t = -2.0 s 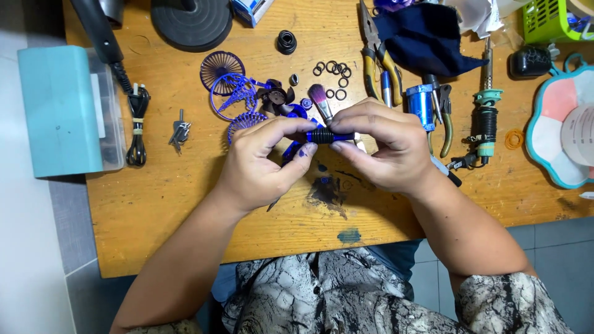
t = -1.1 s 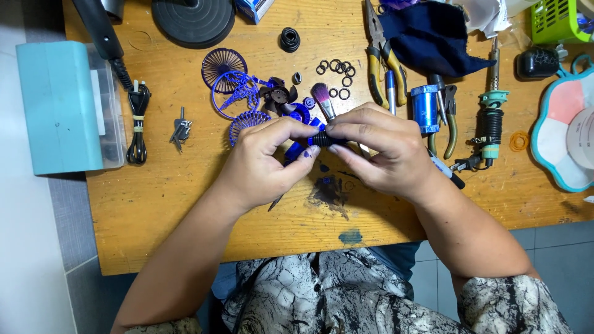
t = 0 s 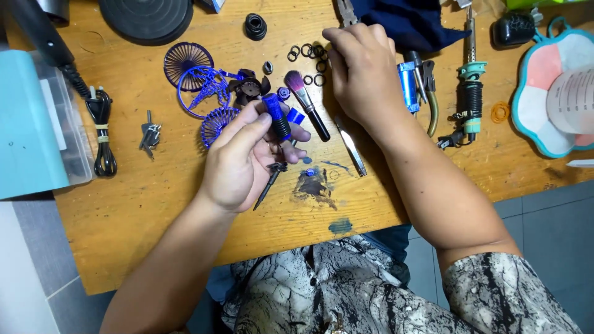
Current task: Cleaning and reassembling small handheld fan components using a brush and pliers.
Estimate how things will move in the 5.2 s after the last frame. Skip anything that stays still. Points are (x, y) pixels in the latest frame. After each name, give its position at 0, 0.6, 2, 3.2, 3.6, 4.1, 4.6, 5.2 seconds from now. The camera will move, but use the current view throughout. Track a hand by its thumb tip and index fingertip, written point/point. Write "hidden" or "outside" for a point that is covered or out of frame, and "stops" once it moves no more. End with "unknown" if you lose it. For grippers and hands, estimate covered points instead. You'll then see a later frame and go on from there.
black rubber O-ring: (328, 54) (335, 55) (302, 116) hidden hidden hidden hidden hidden
left hand: (267, 117)/(284, 111) (272, 116)/(286, 109) (291, 134)/(295, 102) (295, 148)/(295, 134) (300, 155)/(296, 139) (298, 156)/(288, 144) (296, 157)/(290, 141) (286, 137)/(283, 107)
right hand: (331, 52)/(326, 32) (335, 59)/(333, 48) (312, 122)/(309, 106) (311, 138)/(309, 132) (311, 134)/(309, 129) (307, 142)/(302, 135) (309, 139)/(305, 132) (320, 124)/(320, 104)

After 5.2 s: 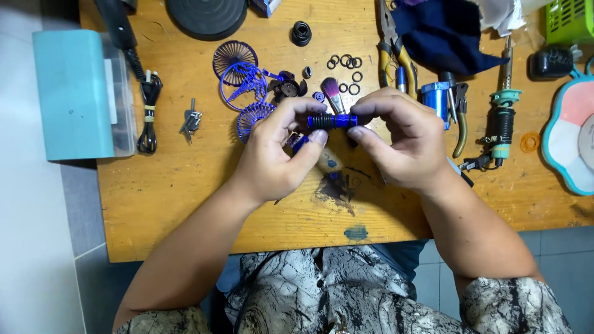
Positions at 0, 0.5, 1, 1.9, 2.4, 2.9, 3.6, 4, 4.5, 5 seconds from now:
left hand: (320, 137)/(321, 109) (328, 134)/(335, 116) (328, 134)/(332, 119) (332, 138)/(336, 121) (325, 137)/(323, 106) (318, 136)/(324, 120) (321, 137)/(330, 122) (325, 144)/(330, 118) (310, 112)/(313, 97) (297, 107)/(310, 97)
right hand: (353, 130)/(356, 111) (341, 135)/(339, 114) (342, 131)/(341, 122) (340, 134)/(340, 125) (348, 130)/(348, 119) (348, 130)/(349, 121) (344, 133)/(343, 124) (344, 132)/(341, 123) (390, 62)/(382, 47) (360, 56)/(359, 49)

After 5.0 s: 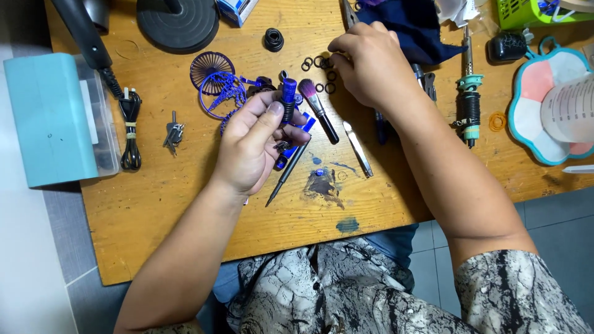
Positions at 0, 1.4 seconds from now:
black rubber O-ring: (326, 64) (328, 113)
left hand: (278, 109)/(289, 99) (305, 127)/(310, 106)
right hand: (333, 56)/(331, 50) (330, 121)/(333, 108)

